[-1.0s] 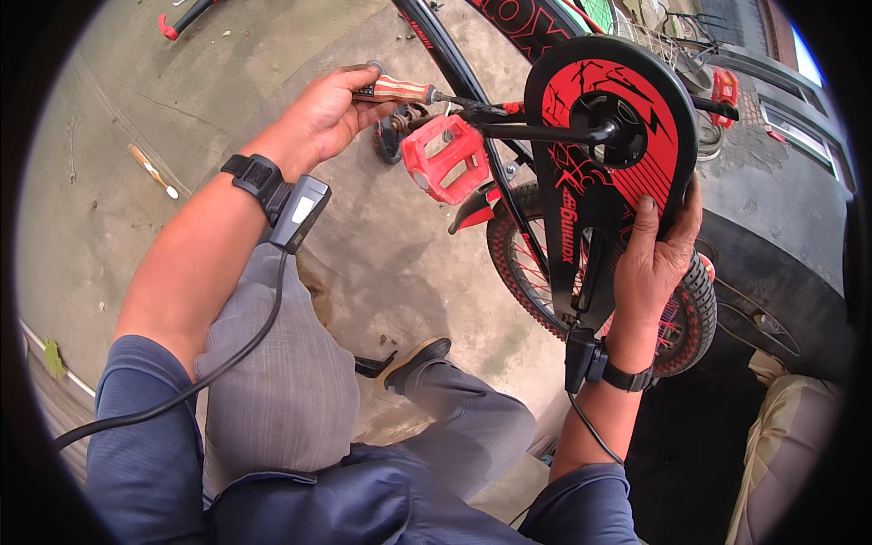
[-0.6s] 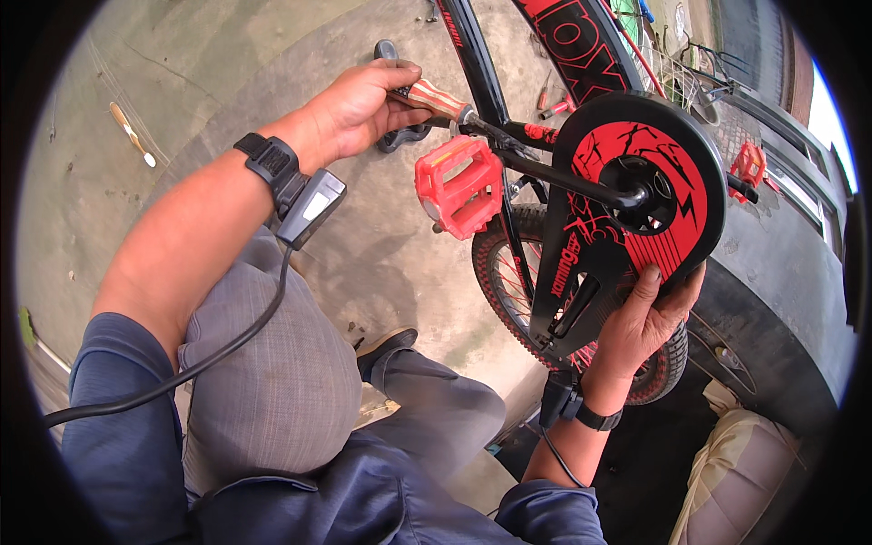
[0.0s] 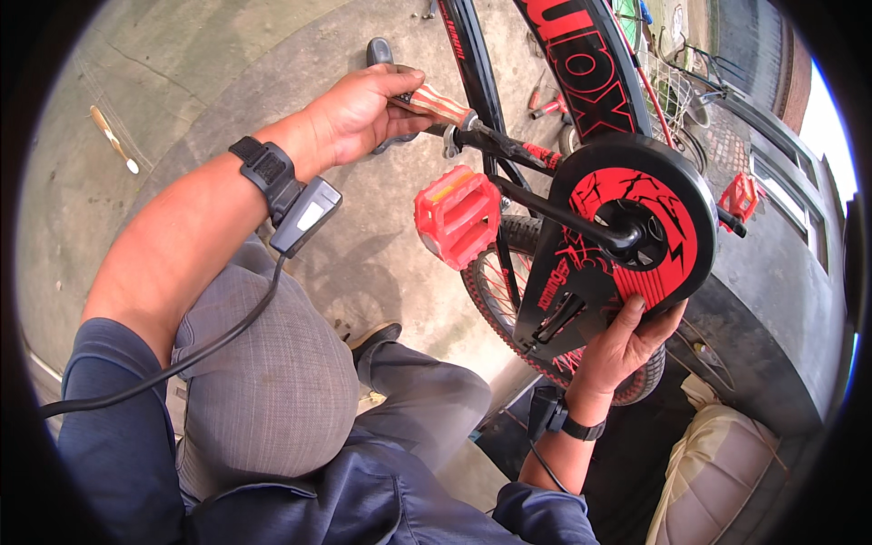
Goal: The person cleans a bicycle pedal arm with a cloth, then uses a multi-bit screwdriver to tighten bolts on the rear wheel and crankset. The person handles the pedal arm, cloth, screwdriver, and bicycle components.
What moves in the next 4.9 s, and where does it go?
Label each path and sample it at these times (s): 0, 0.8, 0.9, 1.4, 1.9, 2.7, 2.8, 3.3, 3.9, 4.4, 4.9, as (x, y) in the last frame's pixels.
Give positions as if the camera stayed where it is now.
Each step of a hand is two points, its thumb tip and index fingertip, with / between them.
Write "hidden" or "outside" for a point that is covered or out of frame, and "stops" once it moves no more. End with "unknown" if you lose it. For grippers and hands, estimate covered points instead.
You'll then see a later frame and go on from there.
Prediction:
screwdriver with red-striped handle: (455, 113) (469, 130) (469, 130) (461, 178) (480, 126) (456, 132) (447, 148) (486, 157) (497, 157) (500, 144) (500, 160)
red bicycle pedal on black crank arm: (458, 217) (458, 217) (458, 217) (458, 217) (454, 214) (443, 213) (442, 214) (487, 216) stops
left hand: (423, 72)/(428, 85) (437, 86)/(443, 100) (438, 87)/(442, 103) (434, 188)/(451, 174) (496, 170)/(521, 170) (469, 169)/(471, 162) (451, 173)/(454, 163) (482, 175)/(476, 156) (492, 174)/(488, 155) (505, 168)/(495, 143) (497, 180)/(495, 155)

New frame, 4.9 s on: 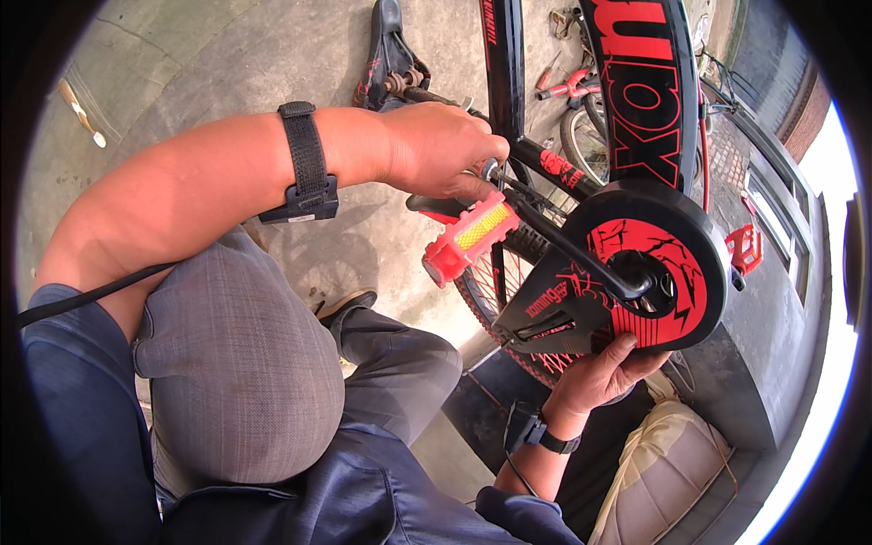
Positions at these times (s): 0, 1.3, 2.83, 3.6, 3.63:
screwdriver with red-striped handle: (490, 170) (501, 162) (544, 355) (381, 269) (380, 257)
red bicycle pedal on black crank arm: (470, 238) (470, 238) (470, 238) (405, 174) (398, 165)
left hand: (483, 195)/(485, 161) (487, 185)/(494, 157) (580, 359)/(569, 315) (527, 228)/(541, 161) (523, 215)/(542, 141)
right hand: (631, 342)/(672, 333) (637, 326)/(675, 320) (491, 370)/(544, 321) (359, 289)/(359, 260) (357, 277)/(357, 251)

